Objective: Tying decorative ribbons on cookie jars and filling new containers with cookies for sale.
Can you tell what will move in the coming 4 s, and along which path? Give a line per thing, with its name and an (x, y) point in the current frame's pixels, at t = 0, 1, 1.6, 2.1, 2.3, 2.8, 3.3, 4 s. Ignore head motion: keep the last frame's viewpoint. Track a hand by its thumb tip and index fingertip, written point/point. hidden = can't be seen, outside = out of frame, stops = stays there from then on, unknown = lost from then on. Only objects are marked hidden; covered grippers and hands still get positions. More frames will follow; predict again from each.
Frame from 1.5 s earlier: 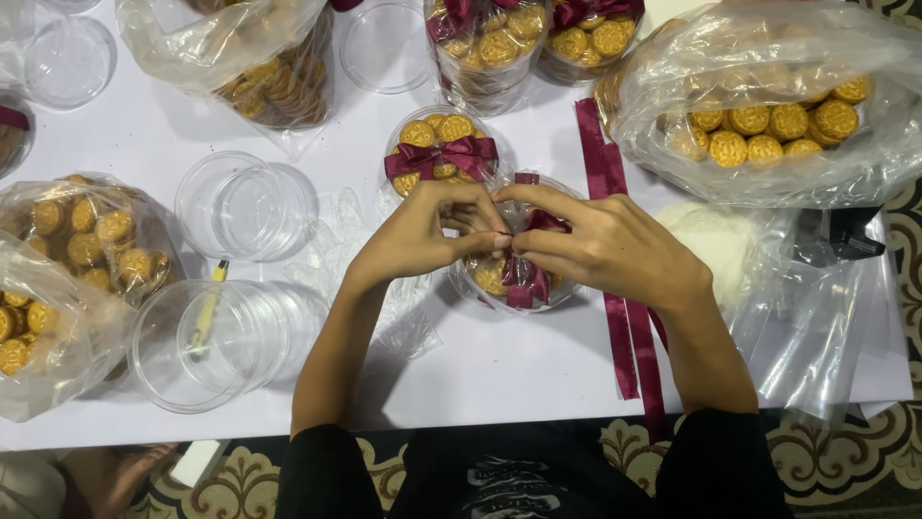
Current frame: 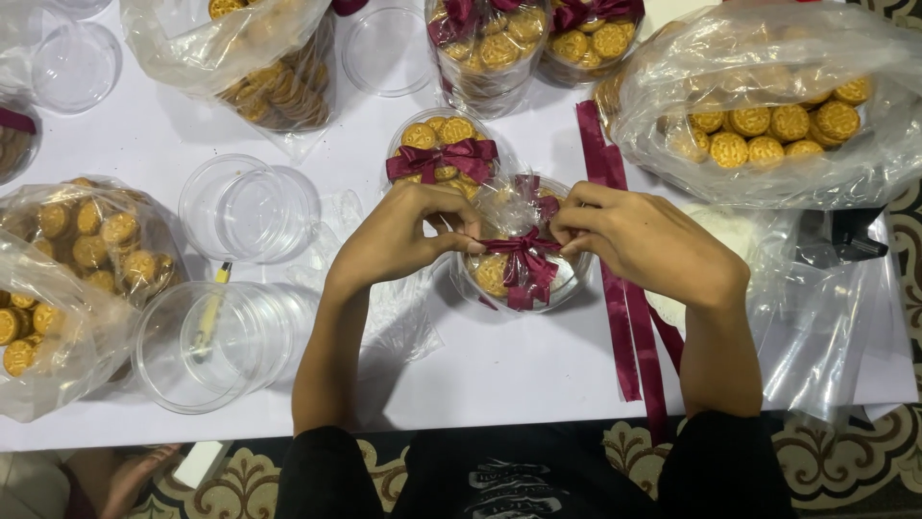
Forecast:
cellophane-wrapped cookie jars with maroon bow: (519, 248) (521, 248) (523, 246) (541, 233) (560, 223) (556, 210) (554, 194) (554, 165)
left hand: (481, 251)/(485, 241) (498, 261)/(497, 230) (471, 308)/(480, 224) (491, 298)/(493, 192) (504, 262)/(513, 167) (519, 257)/(518, 150) (495, 235)/(470, 124) (465, 245)/(452, 142)
right hand: (567, 248)/(568, 247) (556, 255)/(552, 230) (574, 315)/(543, 167) (582, 301)/(554, 164) (602, 284)/(578, 151) (575, 283)/(582, 167) (576, 262)/(588, 151) (538, 222)/(576, 126)

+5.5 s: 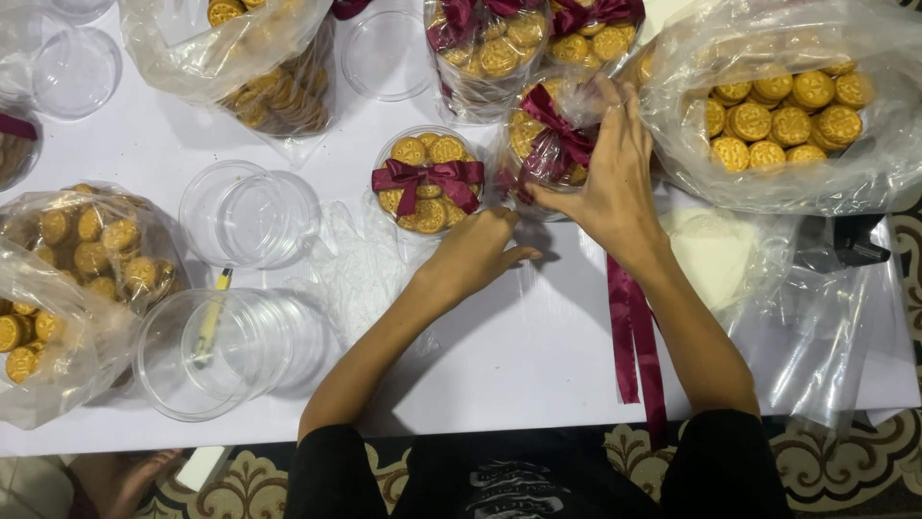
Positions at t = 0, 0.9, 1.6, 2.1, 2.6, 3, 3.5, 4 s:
left hand: (536, 257)/(541, 240) (550, 255)/(517, 241) (532, 200)/(499, 110) (544, 204)/(509, 108) (549, 188)/(508, 105) (513, 191)/(493, 112) (452, 179)/(437, 147) (452, 193)/(448, 166)
right hand: (525, 187)/(607, 82) (522, 199)/(582, 94) (536, 192)/(616, 74) (583, 189)/(594, 100) (579, 184)/(598, 87) (582, 210)/(592, 190) (506, 242)/(505, 221) (421, 361)/(388, 338)

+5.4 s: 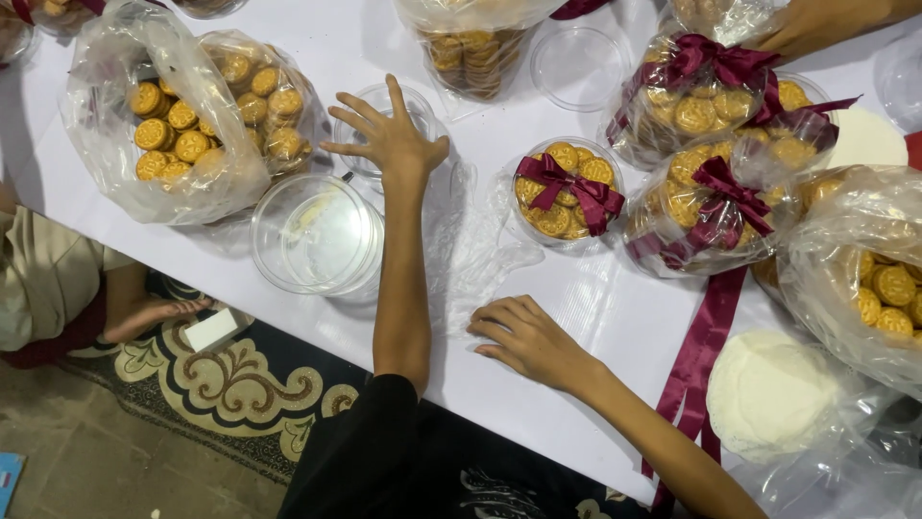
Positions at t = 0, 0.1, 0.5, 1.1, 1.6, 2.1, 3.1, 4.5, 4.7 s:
clear round plastic container: (389, 137) (391, 135) (429, 102) (607, 285) (594, 311) (588, 311) (583, 309) stops
left hand: (447, 142)/(386, 78) (446, 142)/(388, 77) (486, 127)/(429, 39) (624, 366)/(709, 276) (595, 377)/(670, 314) (596, 378)/(658, 313) (587, 249)/(616, 162) (544, 281)/(578, 258) (548, 281)/(583, 260)
right hand: (476, 350)/(471, 330) (477, 350)/(471, 328) (490, 342)/(486, 322) (641, 359)/(654, 271) (618, 386)/(634, 270) (610, 378)/(630, 273) (608, 374)/(627, 257) (804, 375)/(793, 347) (798, 379)/(788, 335)

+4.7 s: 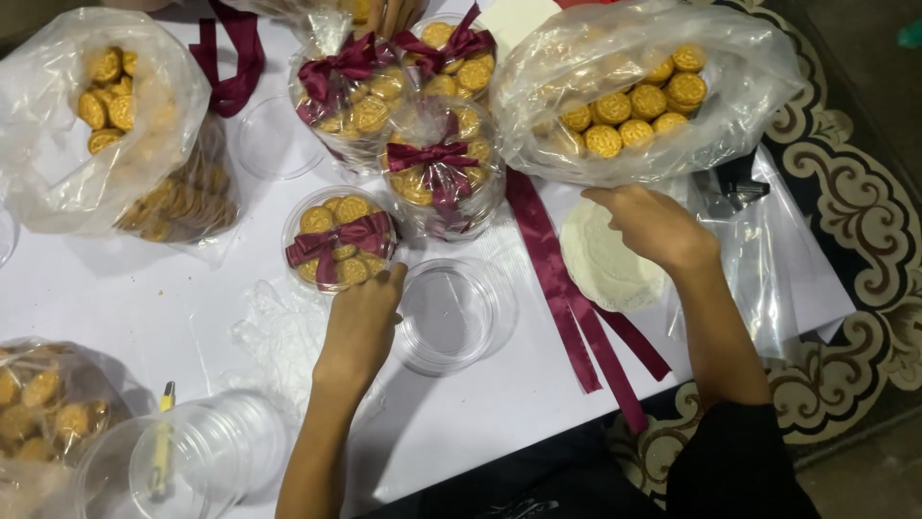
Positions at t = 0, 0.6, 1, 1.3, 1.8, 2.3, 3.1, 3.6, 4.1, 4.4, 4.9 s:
white paper doily: (614, 254) (618, 257) (621, 256) (625, 257) (454, 320) (426, 322) (436, 315) (436, 317) (436, 315) (433, 318) (405, 337)
left hand: (386, 324)/(396, 285) (389, 321)/(399, 283) (398, 314)/(403, 274) (395, 310)/(401, 288) (392, 311)/(403, 274) (389, 307)/(398, 285) (385, 308)/(396, 278) (384, 309)/(394, 276) (363, 337)/(358, 325) (349, 346)/(318, 324) (288, 368)/(297, 364)
right hand: (615, 229)/(584, 202) (614, 209)/(613, 206) (634, 228)/(630, 221) (654, 191)/(645, 185) (452, 270)/(442, 268) (427, 280)/(423, 282) (449, 359)/(409, 307) (451, 357)/(408, 309) (450, 346)/(410, 303) (444, 341)/(419, 308) (387, 416)/(367, 311)

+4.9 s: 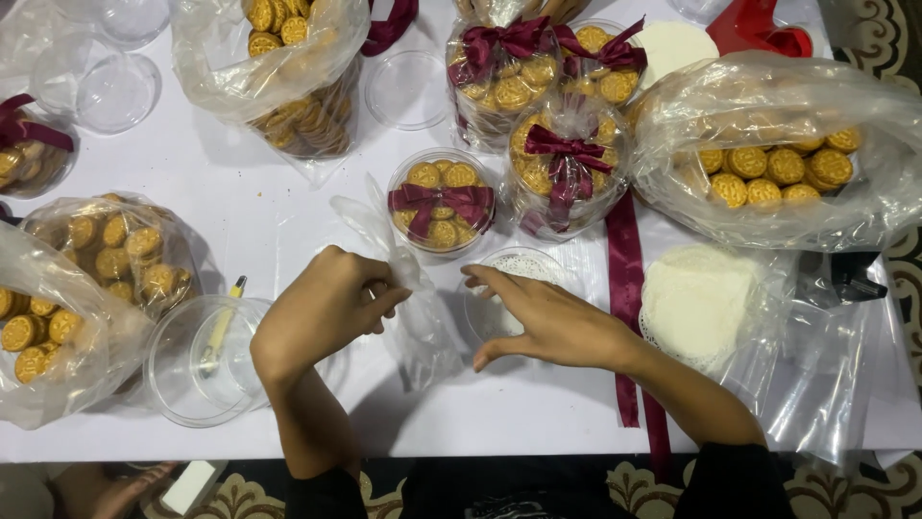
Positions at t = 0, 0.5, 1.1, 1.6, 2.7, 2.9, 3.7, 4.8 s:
clear disposable plastic glove: (406, 285) (484, 276) (489, 290) (471, 269) (454, 256) (459, 256) (498, 252) (562, 257)
left hand: (390, 299)/(393, 299) (463, 276)/(440, 248) (490, 246)/(490, 240) (505, 242)/(511, 233) (590, 298)/(586, 298) (600, 300)/(587, 305) (604, 304)/(605, 291) (660, 342)/(671, 338)
right hand: (470, 373)/(470, 273) (514, 276)/(502, 273) (542, 273)/(537, 245) (532, 252)/(497, 241) (509, 255)/(483, 245) (514, 240)/(474, 230) (552, 189)/(463, 187) (550, 193)/(563, 224)

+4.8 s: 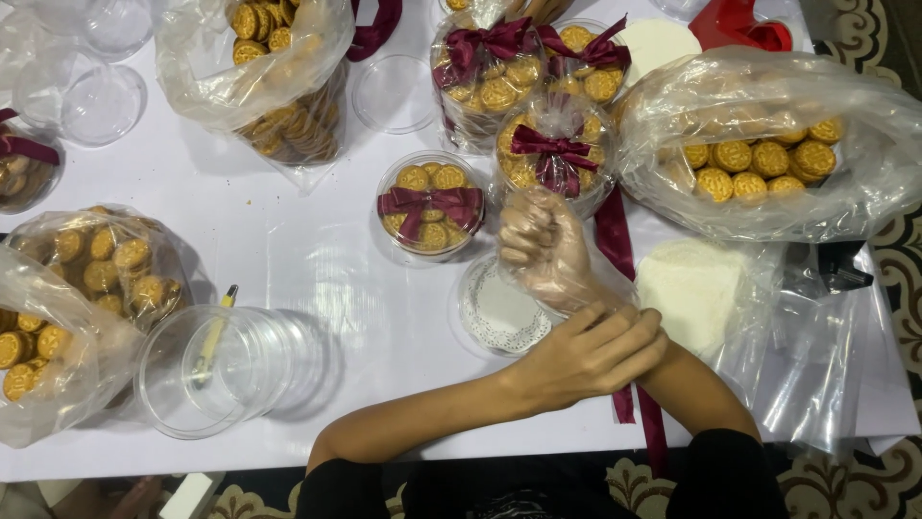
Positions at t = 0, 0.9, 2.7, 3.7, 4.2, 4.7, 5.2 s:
clear disposable plastic glove: (550, 257) (641, 283) (794, 298) (715, 180) (700, 175) (739, 173) (835, 197)
left hand: (649, 338)/(659, 333) (481, 312)/(455, 292) (461, 292)/(462, 277) (463, 290)/(470, 262) (462, 288)/(472, 258) (462, 289)/(471, 263) (472, 288)/(470, 272)
right hand: (536, 193)/(550, 224) (552, 271)/(543, 272) (724, 261)/(687, 221) (745, 158)/(769, 141) (743, 161)/(773, 157) (732, 140)/(751, 151) (755, 167)/(764, 149)

